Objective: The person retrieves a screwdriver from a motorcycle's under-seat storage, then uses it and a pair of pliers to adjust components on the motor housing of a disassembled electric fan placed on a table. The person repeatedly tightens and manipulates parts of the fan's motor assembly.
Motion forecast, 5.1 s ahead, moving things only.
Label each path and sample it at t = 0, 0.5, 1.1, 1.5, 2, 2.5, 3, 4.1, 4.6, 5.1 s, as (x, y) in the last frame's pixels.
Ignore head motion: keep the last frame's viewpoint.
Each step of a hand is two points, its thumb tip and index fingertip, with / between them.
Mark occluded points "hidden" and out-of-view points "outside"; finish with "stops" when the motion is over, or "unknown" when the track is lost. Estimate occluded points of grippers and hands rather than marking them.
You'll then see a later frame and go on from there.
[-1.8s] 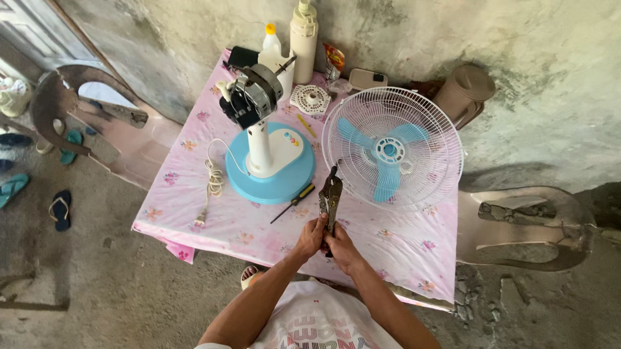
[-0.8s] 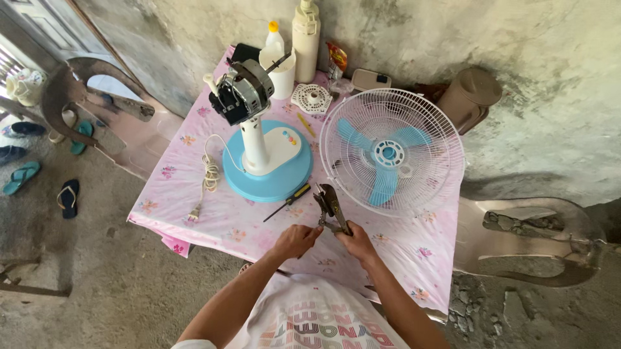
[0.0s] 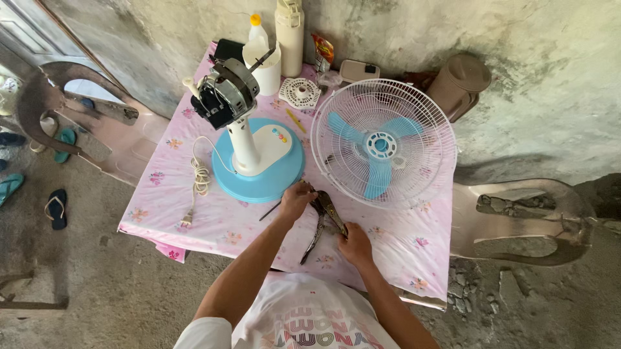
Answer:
metal locking pliers: (325, 220) (243, 193) stops
short black-handled screwdriver: (313, 194) (296, 175) (237, 119) (238, 101) (230, 92) (236, 86) (245, 93) (239, 77) (228, 76) (223, 75)
white and blue fan body with exposed motor: (240, 133) (240, 133) (240, 133) (234, 122) (227, 121) (228, 125) (231, 131) (233, 116) (234, 120) (233, 121)
left hand: (315, 194)/(309, 188) (292, 161)/(289, 159) (206, 134)/(186, 64) (218, 118)/(202, 41) (217, 115)/(182, 40) (227, 106)/(179, 46) (226, 117)/(181, 49) (204, 37)/(203, 35) (208, 43)/(197, 32) (203, 43)/(208, 48)
right hand: (338, 235)/(345, 229) (292, 182)/(296, 181) (237, 126)/(234, 130) (239, 106)/(234, 115) (236, 93)/(230, 108) (238, 84)/(243, 99) (241, 87)/(249, 95) (237, 77)/(245, 92) (225, 80)/(236, 76) (223, 79)/(230, 75)

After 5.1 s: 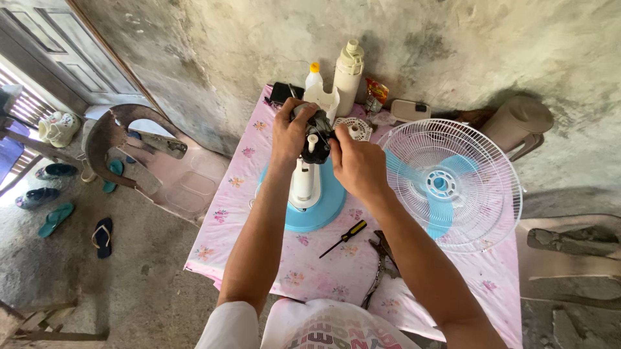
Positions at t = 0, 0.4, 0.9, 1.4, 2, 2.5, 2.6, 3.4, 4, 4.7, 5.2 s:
short black-handled screwdriver: (331, 137) (334, 138) (337, 139) hidden hidden hidden hidden (336, 164) (341, 165) (338, 163) (343, 160)
right hand: (330, 140)/(338, 137) (334, 149)/(336, 143) (340, 139)/(344, 142) (335, 133)/(345, 140) (336, 126)/(342, 137) (338, 136)/(346, 138) (344, 137)/(345, 139) (332, 176)/(343, 170) (335, 166)/(333, 183) (335, 170)/(338, 177) (339, 165)/(345, 176)

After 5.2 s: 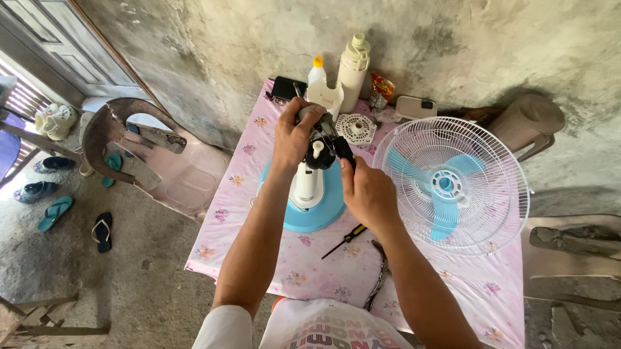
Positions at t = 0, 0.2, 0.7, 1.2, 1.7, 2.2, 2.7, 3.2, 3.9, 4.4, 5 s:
short black-handled screwdriver: (347, 156) (347, 153) (342, 156) (342, 153) (343, 150) (346, 162) (345, 159) (344, 163) (354, 180) (381, 207) (382, 215)
left hand: (317, 109)/(315, 114) (316, 109)/(314, 114) (316, 109)/(316, 112) (315, 110)/(314, 113) (316, 110)/(315, 113) (317, 110)/(315, 113) (318, 111)/(315, 115) (320, 117)/(319, 118) (297, 98)/(288, 91) (375, 191)/(390, 179) (378, 202)/(385, 194)
right hand: (343, 161)/(349, 172) (343, 162)/(359, 174) (335, 163)/(351, 173) (341, 152)/(338, 178) (347, 151)/(347, 176) (352, 152)/(350, 176) (353, 150)/(352, 176) (353, 161)/(351, 187) (370, 185)/(363, 220) (408, 212)/(383, 247) (403, 206)/(383, 249)

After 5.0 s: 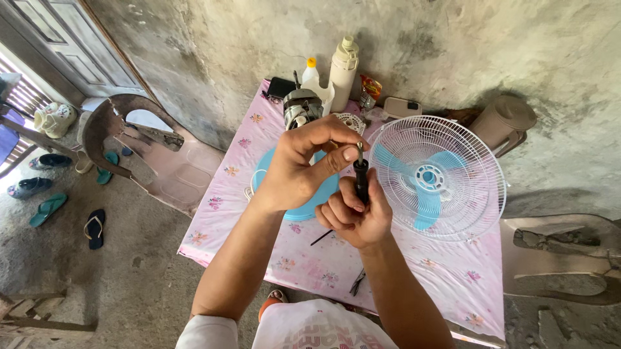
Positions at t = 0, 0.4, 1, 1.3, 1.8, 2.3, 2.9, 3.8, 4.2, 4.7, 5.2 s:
short black-handled screwdriver: (361, 176) (358, 176) (361, 177) (362, 175) (348, 165) (360, 158) (361, 192) (384, 238) (411, 266) outside outside
left hand: (354, 152)/(360, 147) (351, 154)/(358, 151) (352, 156)/(360, 153) (355, 155)/(362, 151) (329, 138)/(332, 138) (280, 129)/(279, 129) (342, 208)/(346, 198) (354, 235)/(349, 218) (407, 259)/(406, 246) outside outside
right hand: (379, 168)/(362, 207) (376, 178)/(353, 205) (377, 186)/(357, 201) (375, 184)/(357, 201) (367, 167)/(353, 190) (369, 165)/(364, 171) (360, 201)/(359, 194) (382, 238)/(380, 244) (411, 267)/(408, 263) outside outside

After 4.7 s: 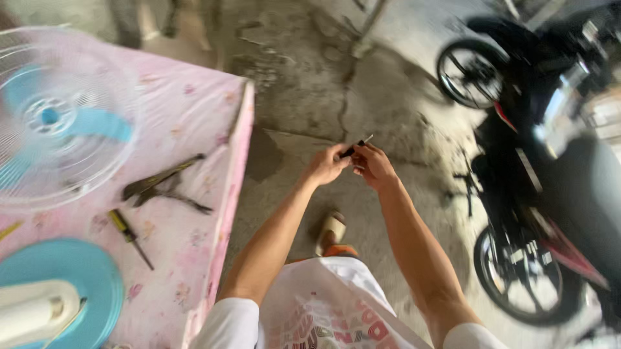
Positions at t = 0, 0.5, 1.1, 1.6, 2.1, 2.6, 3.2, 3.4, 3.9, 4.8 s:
short black-handled screwdriver: (353, 148) (483, 181) (569, 271) (542, 319) (543, 319) (558, 280) (566, 228) (570, 219) hidden hidden
black motorcycle seat: (587, 208) (587, 208) (587, 208) (587, 208) (553, 216) outside outside outside stops
left hand: (348, 159)/(346, 149) (464, 183)/(465, 176) (568, 242)/(566, 246) (551, 280)/(547, 284) (539, 274)/(538, 275) outside outside outside outside outside
right hand: (358, 145)/(353, 146) (486, 181)/(480, 183) (581, 270)/(572, 265) (563, 315)/(561, 319) (562, 314)/(558, 315) (572, 272)/(569, 282) (562, 233)/(562, 227) (570, 221)/(568, 220) (601, 215)/(600, 211) (584, 216)/(582, 217)

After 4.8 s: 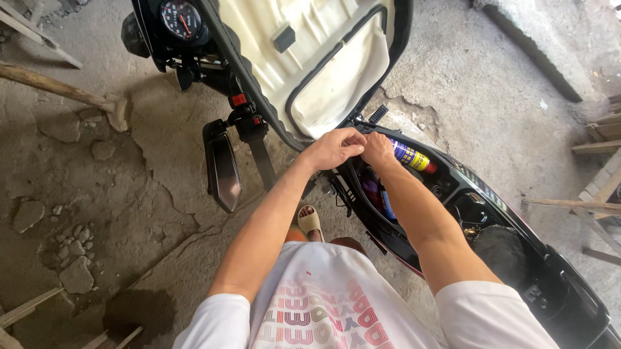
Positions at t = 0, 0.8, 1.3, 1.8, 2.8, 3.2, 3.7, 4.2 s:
black motorcycle seat: (309, 53) (309, 53) (309, 53) outside outside (343, 15) (369, 98) (348, 118)
left hand: (361, 148)/(364, 142) (355, 149)/(358, 144) (296, 142)/(301, 138) (201, 153)/(192, 144) (149, 176)/(116, 170) (233, 138)/(211, 125) (259, 160)/(240, 139) (186, 205)/(165, 186)
right hand: (361, 146)/(362, 145) (361, 137)/(359, 140) (332, 141)/(329, 137) (218, 29)/(235, 10) (222, 67)/(238, 24) (263, 106)/(279, 68) (313, 114)/(309, 109) (249, 140)/(243, 129)

